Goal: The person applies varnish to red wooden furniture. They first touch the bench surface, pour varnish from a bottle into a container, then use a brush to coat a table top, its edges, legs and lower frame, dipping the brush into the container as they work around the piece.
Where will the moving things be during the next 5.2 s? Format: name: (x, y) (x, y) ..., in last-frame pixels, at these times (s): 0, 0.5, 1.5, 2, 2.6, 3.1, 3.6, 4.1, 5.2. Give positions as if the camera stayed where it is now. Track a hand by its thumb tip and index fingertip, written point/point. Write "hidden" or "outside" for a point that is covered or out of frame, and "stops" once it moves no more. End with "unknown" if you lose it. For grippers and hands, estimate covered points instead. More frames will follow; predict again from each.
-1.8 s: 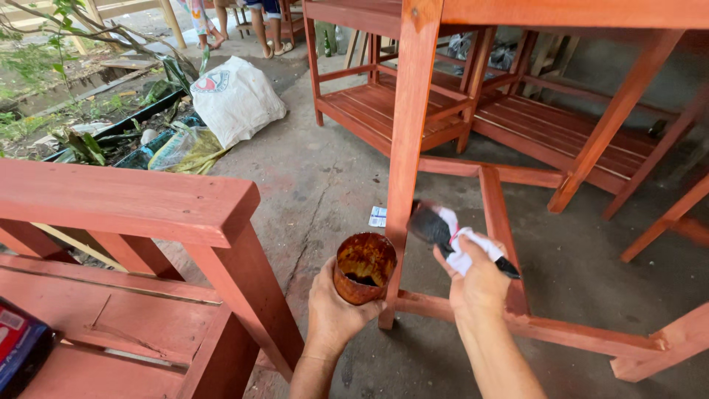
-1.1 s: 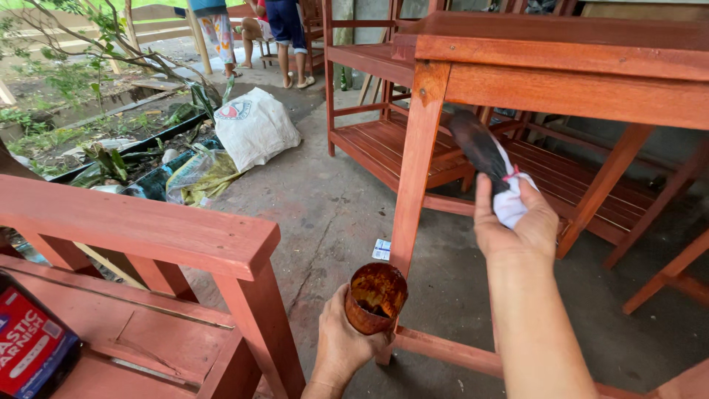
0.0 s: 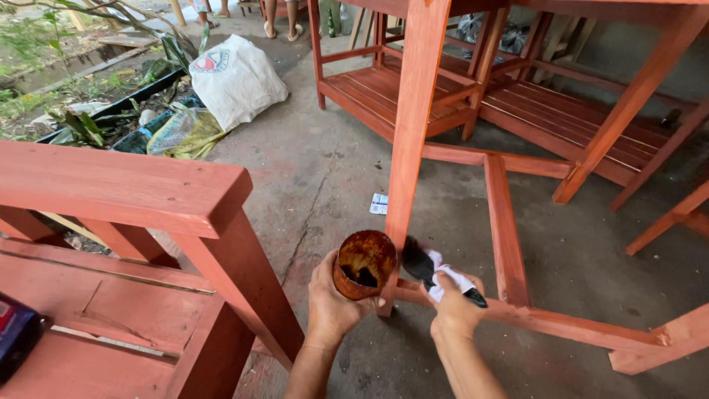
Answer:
varnish-stained cup: (364, 265) (372, 272) (399, 273) (436, 276) (461, 285) (480, 291) (472, 293) (472, 291) (496, 303)
black paintbrush wrapped in white cloth: (440, 274) (453, 305) (440, 321) (531, 343) (549, 348) (547, 345) (696, 365) (543, 342) outside
left hand: (382, 300)/(335, 248) (387, 309)/(345, 257) (409, 315)/(370, 252) (444, 317)/(405, 255) (467, 328)/(430, 261) (484, 336)/(449, 265) (478, 338)/(442, 268) (480, 335)/(440, 266) (504, 350)/(464, 274)
right hand: (440, 267)/(455, 267) (452, 305)/(459, 300) (444, 339)/(437, 325) (534, 363)/(526, 347) (554, 366)/(546, 349) (551, 366)/(549, 350) (683, 359)/(700, 356) (538, 348)/(546, 341) outside

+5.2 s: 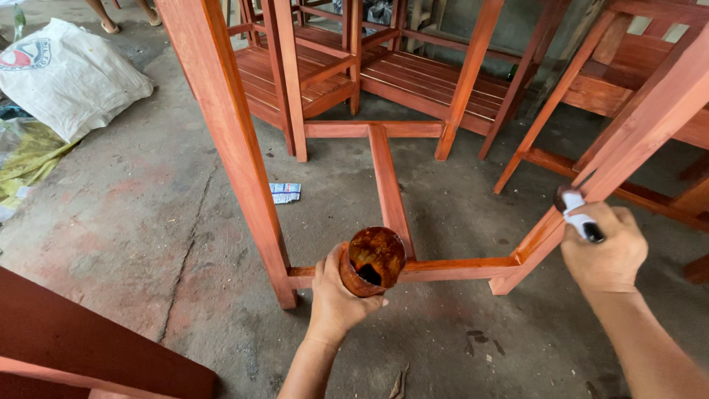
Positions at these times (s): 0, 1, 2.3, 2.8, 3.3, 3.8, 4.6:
varnish-stained cup: (372, 262) (349, 276) (267, 270) (252, 286) (255, 292) (241, 297) (243, 282)
black paintbrush wrapped in white cloth: (577, 214) (445, 232) (361, 258) (334, 319) (326, 308) (334, 309) (303, 312)
left hand: (384, 302)/(341, 242) (361, 317)/(321, 252) (296, 300)/(258, 250) (284, 307)/(237, 276) (283, 316)/(245, 285) (276, 323)/(230, 288) (279, 303)/(225, 276)
right hand: (572, 226)/(573, 220) (448, 249)/(450, 240) (379, 256)/(376, 248) (344, 294)/(340, 292) (322, 292)/(331, 286) (330, 285)/(335, 282) (303, 319)/(299, 311)

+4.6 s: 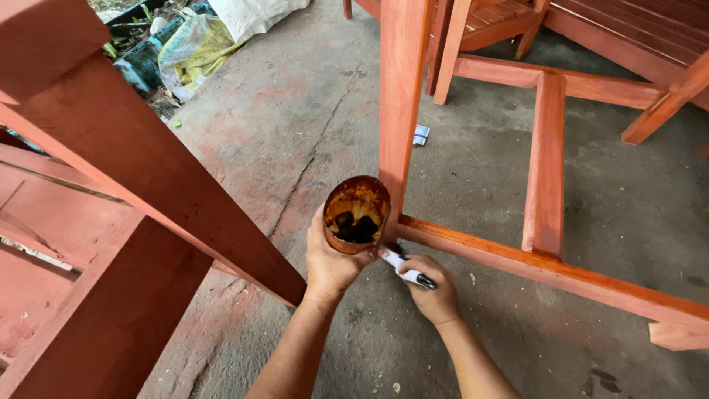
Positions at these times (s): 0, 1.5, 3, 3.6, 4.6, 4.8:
varnish-stained cup: (356, 214) (347, 172) (340, 138) (325, 100) (312, 58) (306, 40)
black paintbrush wrapped in white cloth: (403, 265) (405, 235) (425, 86) outside outside outside
left hand: (384, 247)/(339, 202) (372, 209)/(307, 161) (370, 177)/(297, 123) (363, 138)/(279, 81) (357, 104)/(260, 32) (357, 82)/(263, 13)
right hand: (401, 272)/(400, 263) (412, 248)/(402, 237) (447, 114)/(426, 89) outside outside outside

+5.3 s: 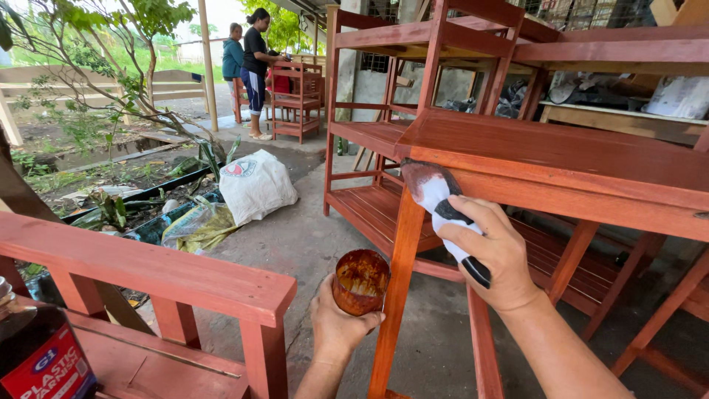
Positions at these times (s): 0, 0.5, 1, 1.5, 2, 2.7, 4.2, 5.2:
varnish-stained cup: (361, 283) (363, 282) (353, 280) (351, 285) (350, 282) (418, 275) (366, 278) (395, 275)
black paintbrush wrapped in white cloth: (445, 218) (443, 217) (440, 227) (406, 373) (443, 252) (627, 268) (548, 255) (471, 200)
left hand: (388, 307)/(331, 261) (390, 309)/(333, 263) (381, 304)/(331, 264) (373, 313)/(324, 272) (379, 305)/(328, 266) (441, 313)/(389, 266) (394, 311)/(350, 271) (421, 312)/(376, 268)
right hand: (455, 245)/(447, 229) (450, 243)/(442, 227) (448, 255)/(440, 241) outside/(408, 390) (444, 277)/(439, 262) (613, 272)/(638, 276) (520, 260)/(541, 263) (465, 216)/(485, 212)

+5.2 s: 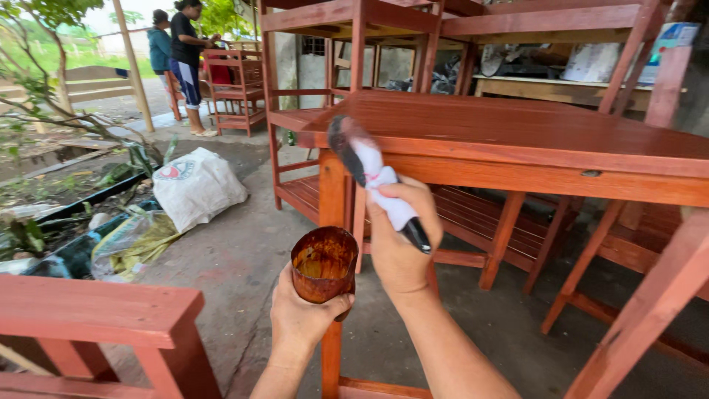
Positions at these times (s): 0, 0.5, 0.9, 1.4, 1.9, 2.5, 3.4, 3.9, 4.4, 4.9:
varnish-stained cup: (323, 264) (446, 273) (527, 309) (554, 332) (559, 341) (596, 324) (623, 298) (623, 300) (599, 316) (576, 337)
black paintbrush wrapped in white cloth: (377, 180) outside outside (689, 328) (600, 362) (693, 326) outside outside outside outside
left hand: (351, 297)/(305, 260) (472, 312)/(426, 264) (563, 354)/(510, 293) (587, 377)/(523, 292) (583, 398)/(536, 310) (620, 366)/(570, 302) (643, 346)/(588, 278) (643, 347)/(584, 288) (619, 362)/(564, 301) (595, 380)/(543, 319)
right hand: (374, 197)/(390, 190) outside outside (693, 352)/(697, 340) (599, 369)/(594, 360) (696, 334)/outside outside outside outside outside

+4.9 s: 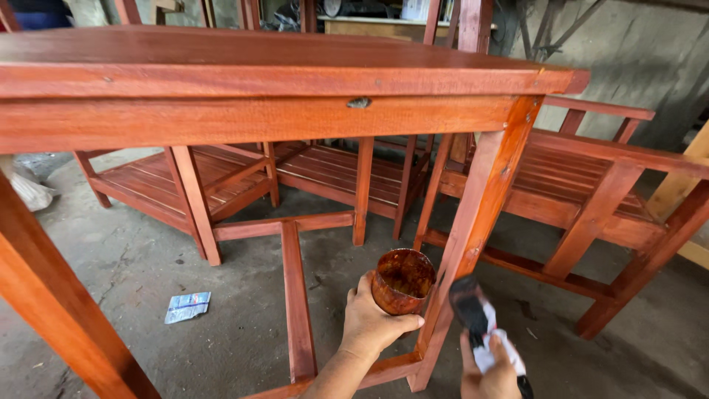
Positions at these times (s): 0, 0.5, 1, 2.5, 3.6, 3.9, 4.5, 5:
varnish-stained cup: (403, 282) (405, 258) (397, 255) (389, 320) (384, 332) (385, 334) (380, 338) (390, 341)
black paintbrush wrapped in white cloth: (485, 332) (521, 263) (557, 180) (467, 368) outside outside outside outside
left hand: (419, 320)/(376, 270) (422, 302)/(375, 249) (413, 295)/(368, 244) (404, 361)/(359, 309) (402, 371)/(355, 323) (402, 373)/(355, 324) (397, 378)/(351, 329) (407, 381)/(361, 330)
right hand: (498, 330)/(497, 322) (522, 251)/(549, 261) (570, 192)/(601, 200) (473, 357)/(488, 363) (458, 393)/(463, 395) (471, 398)/outside outside (454, 384)/(462, 385)

